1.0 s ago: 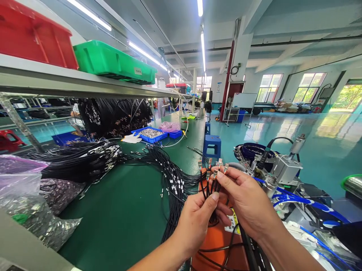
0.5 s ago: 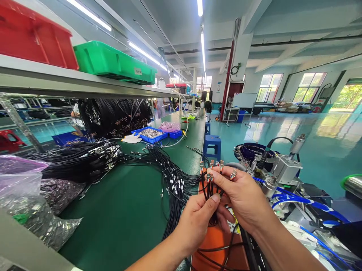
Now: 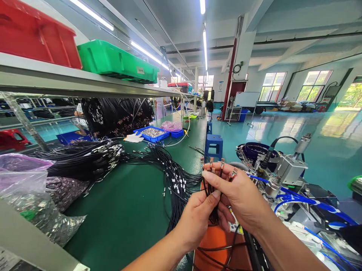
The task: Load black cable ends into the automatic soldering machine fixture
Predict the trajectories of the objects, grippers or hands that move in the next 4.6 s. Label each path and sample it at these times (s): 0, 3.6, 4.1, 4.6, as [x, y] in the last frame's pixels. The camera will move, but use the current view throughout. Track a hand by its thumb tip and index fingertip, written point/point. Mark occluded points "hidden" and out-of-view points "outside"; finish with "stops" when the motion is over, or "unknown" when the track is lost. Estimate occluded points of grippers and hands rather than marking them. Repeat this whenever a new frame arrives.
bundle of black cables with metal plugs: [213, 188] [210, 180] stops
left hand: [222, 190]/[234, 208] [224, 142]/[220, 139] [198, 188]/[194, 183] unknown

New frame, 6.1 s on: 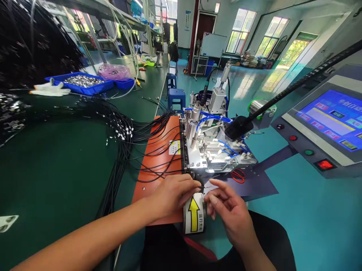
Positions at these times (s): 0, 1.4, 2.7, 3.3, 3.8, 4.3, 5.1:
left hand: [197, 191]/[202, 189] [193, 191]/[193, 195] [189, 187]/[196, 186] stops
right hand: [211, 197]/[209, 184] [203, 190]/[202, 191] [203, 181]/[202, 189] [202, 180]/[201, 188] [202, 180]/[200, 188] [202, 184]/[201, 191] [202, 182]/[201, 186]

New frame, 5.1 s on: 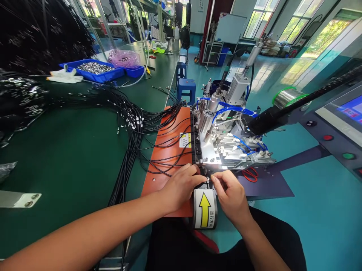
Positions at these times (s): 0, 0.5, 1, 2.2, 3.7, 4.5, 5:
black cable: [156, 172] [155, 172] [165, 164] stops
black cable: hidden hidden hidden [174, 198] [160, 175] stops
left hand: [198, 181]/[206, 184] [190, 181]/[194, 187] [190, 191]/[194, 190] [179, 182]/[186, 182] [208, 187]/[205, 190] stops
right hand: [214, 177]/[212, 181] [213, 176]/[212, 182] [216, 195]/[214, 198] [179, 210]/[177, 215] [224, 199]/[219, 187] [222, 196]/[219, 182] [221, 195]/[217, 189]

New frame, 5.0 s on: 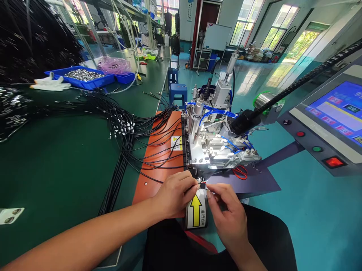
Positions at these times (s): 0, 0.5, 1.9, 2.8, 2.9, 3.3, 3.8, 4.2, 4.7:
left hand: [197, 187]/[195, 191] [198, 187]/[196, 191] [197, 186]/[194, 192] [197, 187]/[196, 192] [197, 186]/[196, 190] [191, 183]/[199, 180] [190, 183]/[197, 180] stops
right hand: [211, 194]/[207, 188] [205, 186]/[204, 189] [201, 180]/[201, 183] [208, 177]/[210, 187] [207, 176]/[209, 186] [206, 176]/[205, 183] stops

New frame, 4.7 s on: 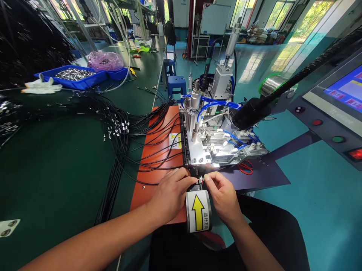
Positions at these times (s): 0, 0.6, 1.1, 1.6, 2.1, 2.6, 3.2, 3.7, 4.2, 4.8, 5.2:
black cable: [148, 184] [148, 183] [148, 182] [149, 183] [149, 182] [148, 183] [148, 184] [148, 184] [149, 184] [146, 184] [156, 177]
left hand: [190, 184]/[198, 184] [190, 185]/[199, 183] [190, 184]/[199, 183] [190, 184]/[199, 183] [190, 185]/[199, 183] [190, 185]/[198, 184] [190, 187]/[199, 185] [191, 185]/[199, 184] [192, 186]/[199, 185] [186, 183]/[189, 186] [184, 190]/[188, 191]
right hand: [206, 176]/[204, 183] [206, 176]/[204, 183] [206, 175]/[204, 183] [205, 176]/[204, 184] [208, 180]/[204, 186] [204, 181]/[204, 188] [207, 177]/[206, 184] [206, 177]/[204, 180] [208, 175]/[206, 182] [206, 176]/[206, 185] [212, 182]/[211, 190]

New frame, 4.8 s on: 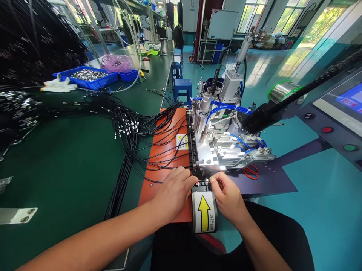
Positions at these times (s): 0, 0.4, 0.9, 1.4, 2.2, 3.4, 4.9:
black cable: [154, 181] [163, 175] [163, 175] [163, 175] [163, 175] hidden hidden
black cable: hidden hidden hidden hidden [138, 205] [161, 178] [159, 182]
left hand: [192, 183]/[195, 186] [191, 190]/[194, 191] [132, 166]/[127, 168] [120, 186]/[122, 186] [139, 177]/[126, 178] [210, 191]/[211, 192] [210, 187]/[208, 190]
right hand: [212, 178]/[212, 186] [219, 183]/[217, 191] [197, 222]/[197, 231] [195, 226]/[194, 235] [132, 224]/[129, 242] [224, 193]/[223, 192] [214, 186]/[212, 186]

